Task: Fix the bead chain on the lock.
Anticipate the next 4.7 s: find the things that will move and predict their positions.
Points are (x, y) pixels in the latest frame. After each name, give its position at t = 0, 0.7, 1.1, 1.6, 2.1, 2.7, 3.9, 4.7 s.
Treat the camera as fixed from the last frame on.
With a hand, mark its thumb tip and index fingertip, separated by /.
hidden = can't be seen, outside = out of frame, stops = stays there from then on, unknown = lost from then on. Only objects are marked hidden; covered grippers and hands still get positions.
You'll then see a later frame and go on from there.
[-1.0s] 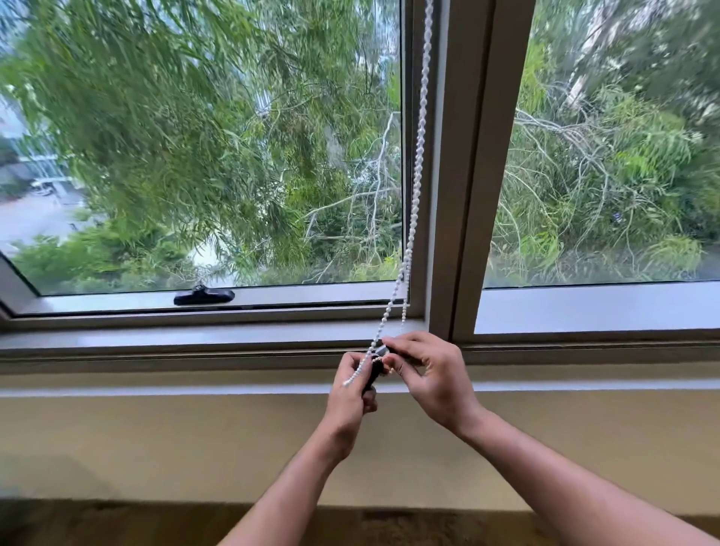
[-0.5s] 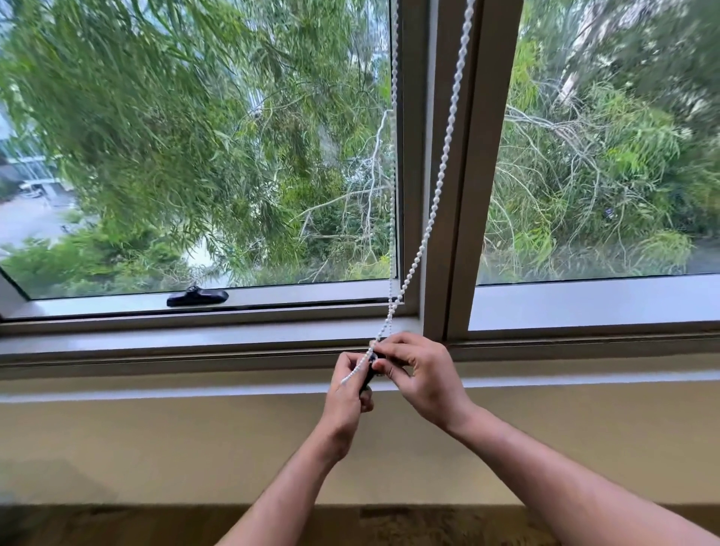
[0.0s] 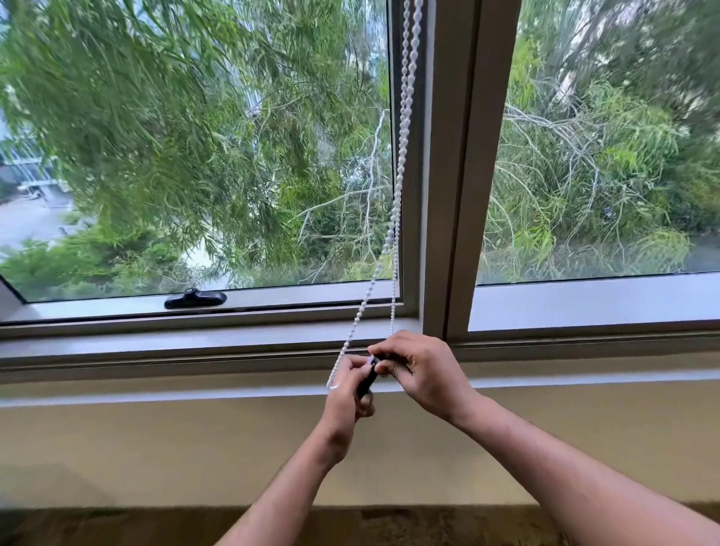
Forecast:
white bead chain: (397, 203) (429, 198) (460, 193) (406, 195) (427, 199) (468, 204) (441, 157) (444, 157)
small black lock with metal ring: (367, 379) (371, 371) (377, 371) (396, 394) (412, 395) (429, 391) (453, 426) (441, 418)
left hand: (369, 369)/(372, 370) (384, 376)/(381, 369) (381, 380)/(385, 376) (406, 398)/(412, 379) (414, 403)/(415, 389) (422, 411)/(434, 376) (441, 446)/(437, 388) (433, 435)/(441, 388)
right hand: (382, 361)/(375, 348) (379, 358)/(375, 349) (385, 360)/(385, 354) (407, 384)/(401, 375) (412, 395)/(414, 381) (435, 397)/(430, 373) (454, 426)/(450, 385) (450, 435)/(432, 392)

